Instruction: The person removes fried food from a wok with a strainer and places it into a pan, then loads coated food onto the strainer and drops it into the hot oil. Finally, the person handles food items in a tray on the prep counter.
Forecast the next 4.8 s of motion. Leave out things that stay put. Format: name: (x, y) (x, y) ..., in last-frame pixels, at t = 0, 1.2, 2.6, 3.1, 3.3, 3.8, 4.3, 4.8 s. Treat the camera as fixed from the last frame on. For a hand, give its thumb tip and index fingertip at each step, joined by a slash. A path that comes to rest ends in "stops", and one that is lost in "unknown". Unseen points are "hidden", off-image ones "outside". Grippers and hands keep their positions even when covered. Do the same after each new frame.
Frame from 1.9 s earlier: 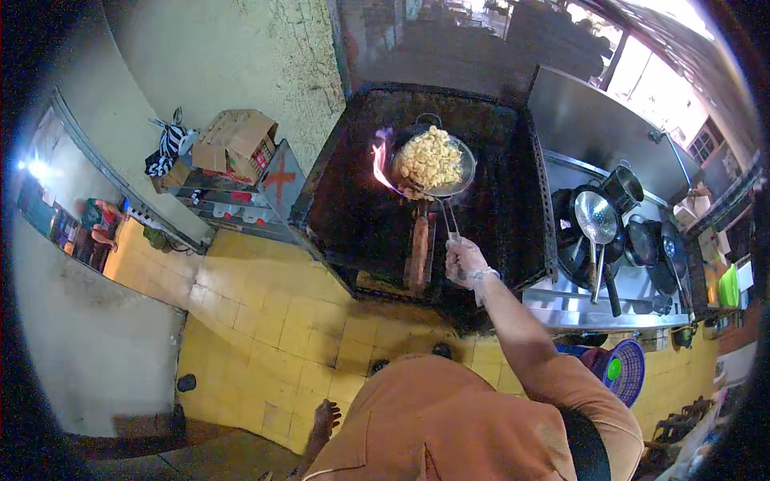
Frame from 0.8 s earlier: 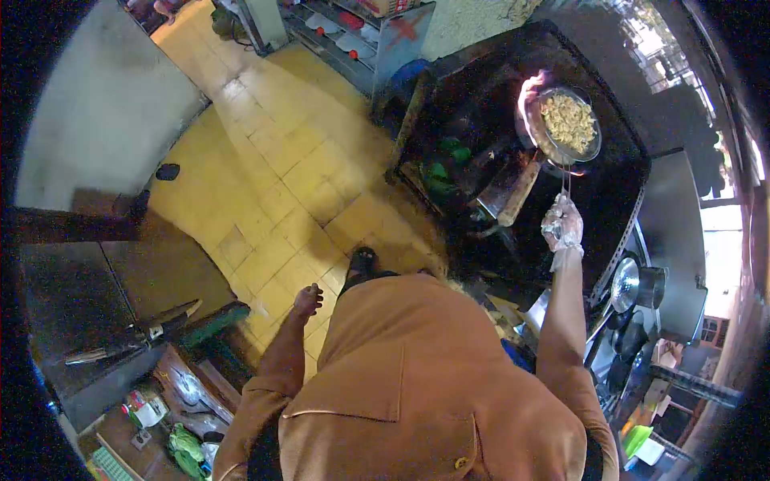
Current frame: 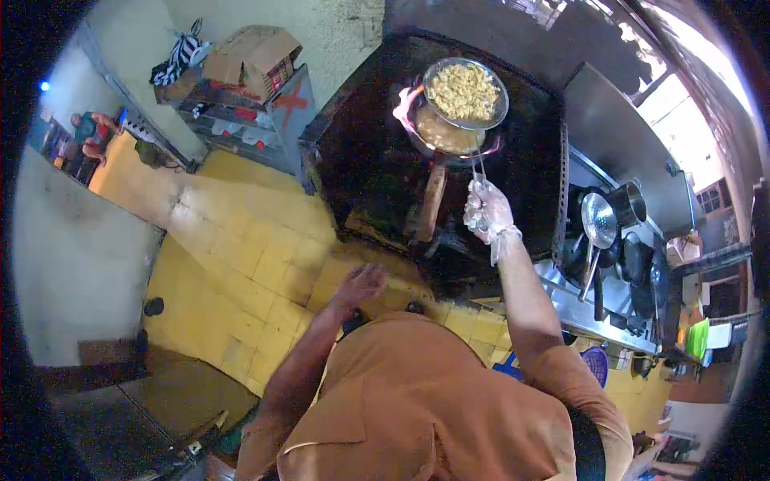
wire mesh strainer with long handle: (466, 94) (492, 121) (636, 201) (627, 228) (627, 228) (629, 224) (633, 216) (642, 200)
large batch of golden fried pieces: (464, 93) (468, 123) (606, 189) (607, 223) (606, 224) (601, 222) stops
left hand: (368, 268)/(376, 269) (339, 310)/(339, 313) (420, 323)/(413, 326) (429, 311)/(425, 313) (404, 320)/(407, 327) (421, 320)/(416, 322) (416, 322)/(413, 324) (377, 320)/(377, 325)
right hand: (475, 184)/(474, 188) (484, 196)/(488, 200) (626, 267)/(623, 266) (609, 284)/(608, 285) (609, 285)/(608, 286) (612, 283)/(611, 285) (612, 277)/(612, 278) (612, 261)/(611, 264)

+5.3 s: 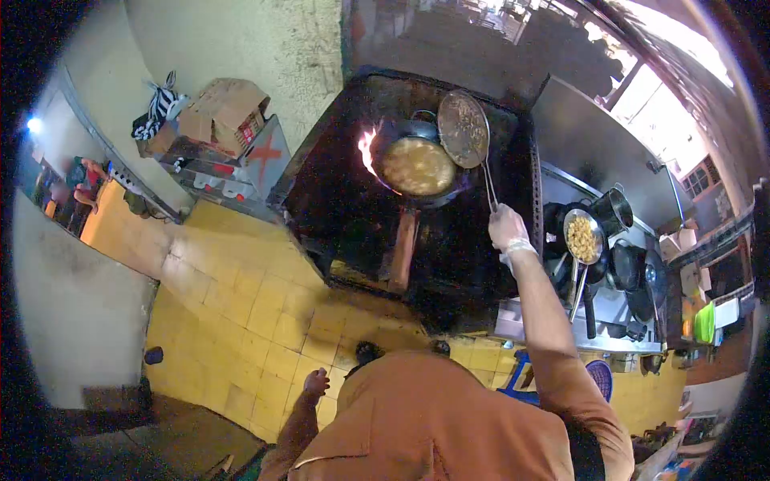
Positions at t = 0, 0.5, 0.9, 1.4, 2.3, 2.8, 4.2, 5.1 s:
wire mesh strainer with long handle: (463, 129) (419, 170) (401, 162) (435, 153) (406, 156) (412, 152) (457, 157) (479, 156)
small batch of golden fried pieces: (416, 167) (416, 167) (401, 157) (437, 156) (410, 155) (420, 151) (436, 150) (453, 153)
left hand: (324, 369)/(327, 374) (307, 394)/(313, 398) (304, 375)/(310, 379) (359, 319)/(364, 317) (387, 289)/(401, 287) (382, 293)/(398, 290) (389, 290)/(390, 294) (351, 376)/(347, 378)
right hand: (496, 215)/(496, 215) (435, 229)/(432, 233) (423, 219)/(421, 220) (461, 222)/(461, 228) (429, 228)/(428, 230) (436, 228)/(434, 231) (467, 232)/(470, 234) (481, 235)/(483, 242)

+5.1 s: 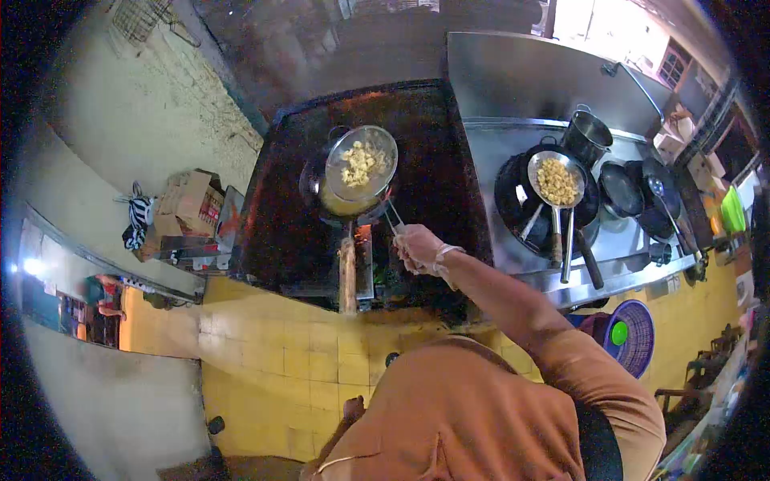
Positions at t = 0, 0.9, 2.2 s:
wire mesh strainer with long handle: (361, 164) (356, 143) (591, 170)
small batch of golden fried pieces: (361, 164) (350, 140) (571, 175)
left hand: (364, 394)/(362, 397) (372, 397)/(369, 391) (381, 375)/(380, 374)
right hand: (397, 238)/(402, 244) (390, 229)/(393, 233) (586, 244)/(583, 252)

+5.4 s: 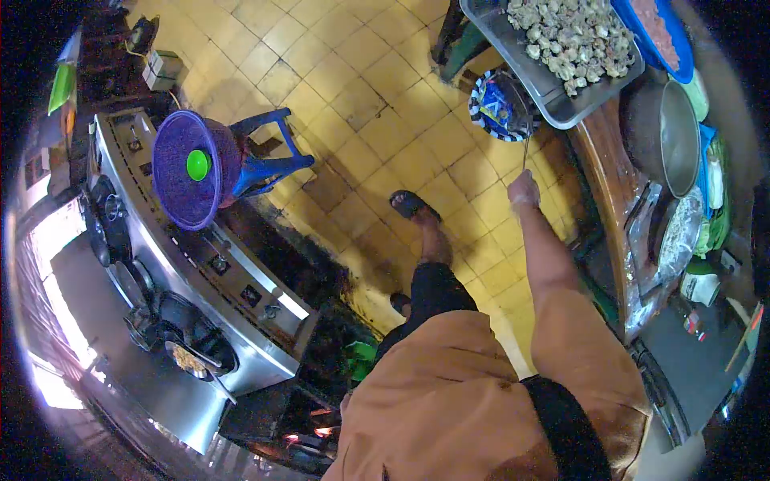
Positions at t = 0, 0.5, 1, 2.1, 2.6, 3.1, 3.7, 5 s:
wire mesh strainer with long handle: (510, 106) (515, 119) (287, 311) outside (670, 351) (715, 208) (729, 270) (729, 261)
white flour-coated food pieces: hidden hidden hidden (680, 235) (680, 235) (672, 226) (703, 281) (727, 254)
right hand: (516, 186)/(520, 181) (520, 185)/(523, 182) (398, 344)/(394, 343) outside/(396, 477) (677, 270)/(680, 260) (677, 228)/(681, 213) (723, 286)/(720, 270) (668, 241)/(670, 223)

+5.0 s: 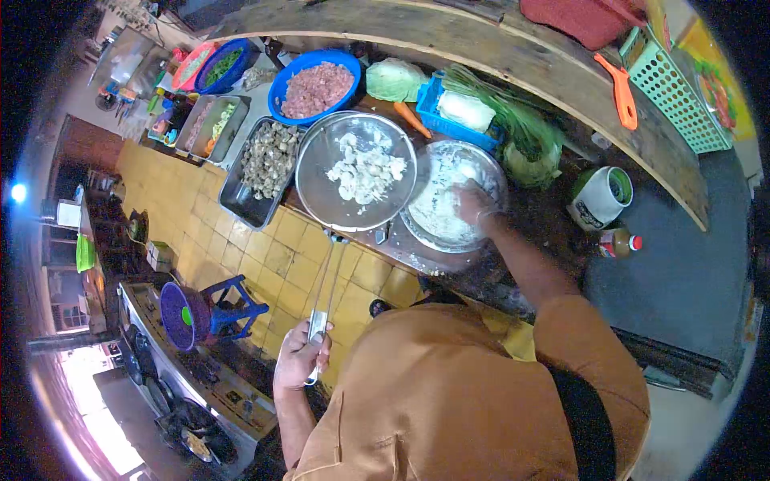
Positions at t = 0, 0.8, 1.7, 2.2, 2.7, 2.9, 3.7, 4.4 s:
wire mesh strainer with long handle: (356, 172) (387, 188) (346, 171) (345, 176) (357, 180) (367, 181) (354, 175) (398, 183)
white flour-coated food pieces: (366, 168) (398, 185) (356, 166) (355, 173) (368, 174) (378, 174) (359, 171) (403, 180)
left hand: (322, 335)/(329, 329) (338, 328)/(344, 324) (310, 333)/(315, 327) (314, 339)/(320, 333) (321, 334)/(328, 329) (329, 330)/(335, 325) (319, 330)/(324, 324) (341, 325)/(348, 321)
right hand: (458, 208)/(449, 193) (434, 162)/(433, 149) (460, 215)/(465, 196) (451, 224)/(443, 212) (459, 212)/(456, 207) (464, 190)/(463, 184) (456, 234)/(450, 219) (443, 159)/(434, 150)

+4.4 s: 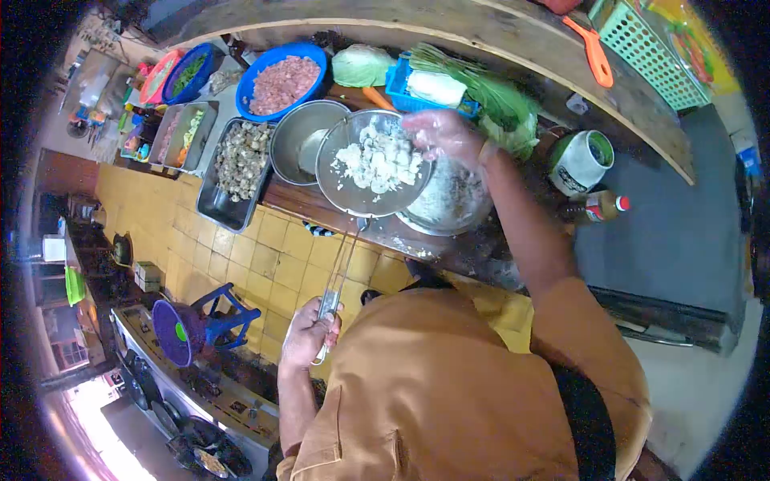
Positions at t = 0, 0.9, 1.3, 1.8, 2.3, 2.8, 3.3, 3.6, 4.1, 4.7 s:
wire mesh strainer with long handle: (374, 164) (339, 154) (323, 194) (256, 451) outside outside outside outside stops
white flour-coated food pieces: (379, 160) (348, 156) (341, 178) (248, 381) outside outside outside outside outside outside
left hand: (333, 316)/(340, 311) (337, 318)/(343, 311) (346, 352)/(352, 347) (352, 478)/(348, 470) outside outside (344, 480)/outside outside (453, 466)/(450, 462) (418, 478)/(419, 472)
right hand: (418, 134)/(408, 126) (435, 197)/(426, 192) (352, 169)/(349, 158) (248, 420)/(237, 420) outside outside outside outside outside outside

